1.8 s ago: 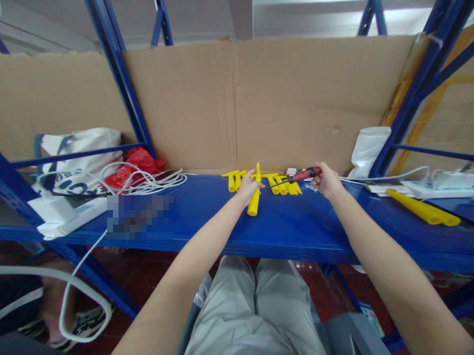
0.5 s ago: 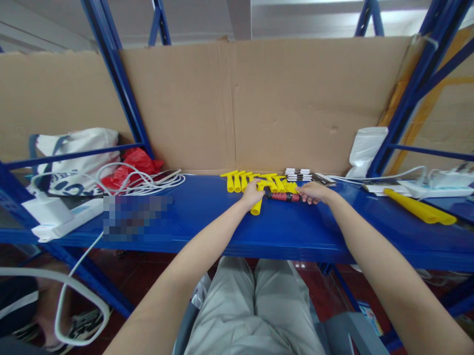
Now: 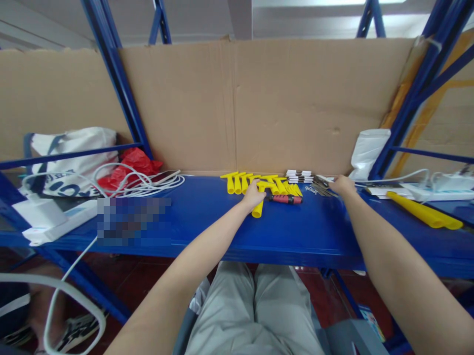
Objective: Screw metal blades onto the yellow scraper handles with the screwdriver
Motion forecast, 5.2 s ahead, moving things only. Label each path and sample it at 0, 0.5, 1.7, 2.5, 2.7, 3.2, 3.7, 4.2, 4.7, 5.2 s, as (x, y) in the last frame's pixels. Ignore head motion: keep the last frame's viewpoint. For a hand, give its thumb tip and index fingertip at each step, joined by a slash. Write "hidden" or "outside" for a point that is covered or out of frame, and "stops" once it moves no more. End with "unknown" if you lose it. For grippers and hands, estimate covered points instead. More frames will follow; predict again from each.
black and white packaging card: (324, 180) (322, 181) (312, 158) (278, 172) (274, 176) (267, 185) (265, 183) (266, 179) (267, 172) (269, 177)
left hand: (264, 194)/(261, 179) (265, 194)/(260, 179) (259, 187)/(260, 180) (265, 183)/(268, 175) (261, 179)/(266, 175) (251, 179)/(256, 175) (251, 180)/(255, 177) (251, 175)/(254, 173) (262, 168)/(261, 169) (270, 192)/(278, 176)
right hand: (329, 184)/(331, 181) (318, 185)/(328, 183) (327, 159)/(330, 150) (271, 188)/(273, 181) (275, 179)/(276, 177) (280, 188)/(281, 188) (273, 187)/(276, 182) (274, 181)/(283, 183) (275, 184)/(280, 184) (279, 169)/(274, 177)

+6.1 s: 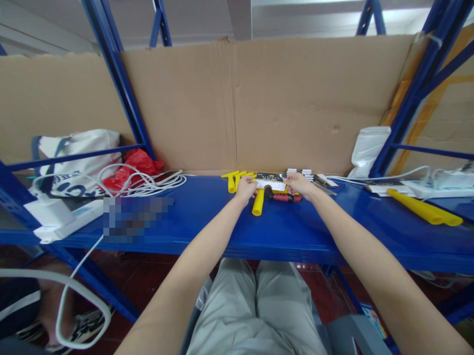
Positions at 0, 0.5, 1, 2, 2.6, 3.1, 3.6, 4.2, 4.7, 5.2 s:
yellow scraper: (259, 199) (259, 199) (259, 199) (259, 199) (261, 187) (250, 181) (244, 178) (276, 185) (279, 198) (281, 196)
black and white packaging card: (270, 182) (271, 179) (268, 173) (276, 159) (285, 155) (283, 160) (273, 167) (266, 172) (270, 169) (269, 165)
left hand: (257, 183)/(255, 177) (258, 182)/(258, 181) (254, 178)/(253, 176) (261, 185)/(256, 183) (265, 178)/(263, 179) (248, 170)/(244, 172) (241, 173)/(241, 172) (257, 170)/(260, 170) (261, 173)/(268, 173) (258, 160)/(264, 164)
right hand: (281, 180)/(286, 182) (283, 176)/(286, 175) (274, 180)/(277, 177) (287, 165)/(287, 168) (296, 162)/(296, 167) (292, 163)/(296, 169) (286, 168)/(289, 173) (278, 173)/(283, 178) (279, 171)/(282, 174) (281, 170)/(283, 172)

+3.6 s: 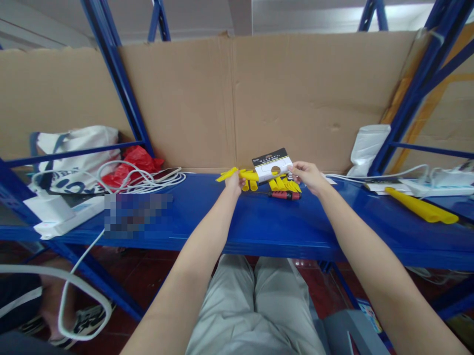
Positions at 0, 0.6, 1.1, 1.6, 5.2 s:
yellow scraper: (243, 176) (274, 182) (276, 195) (279, 193) (403, 204)
black and white packaging card: (272, 165) (265, 169) (269, 166) (269, 162) (377, 182)
left hand: (240, 170)/(240, 170) (256, 168)/(259, 167) (260, 171)/(267, 170) (257, 158)/(263, 162) (262, 181)/(261, 173)
right hand: (285, 166)/(288, 171) (277, 171)/(282, 176) (278, 169)/(281, 172) (280, 168)/(282, 170) (382, 192)/(387, 194)

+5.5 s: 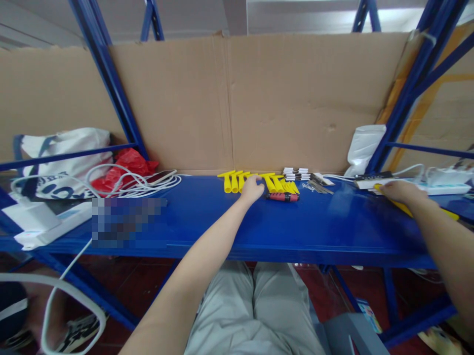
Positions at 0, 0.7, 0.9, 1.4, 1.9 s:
left hand: (259, 185)/(262, 178) (263, 193)/(264, 189) (263, 192)/(265, 188) (263, 192)/(265, 187) (266, 192)/(267, 180)

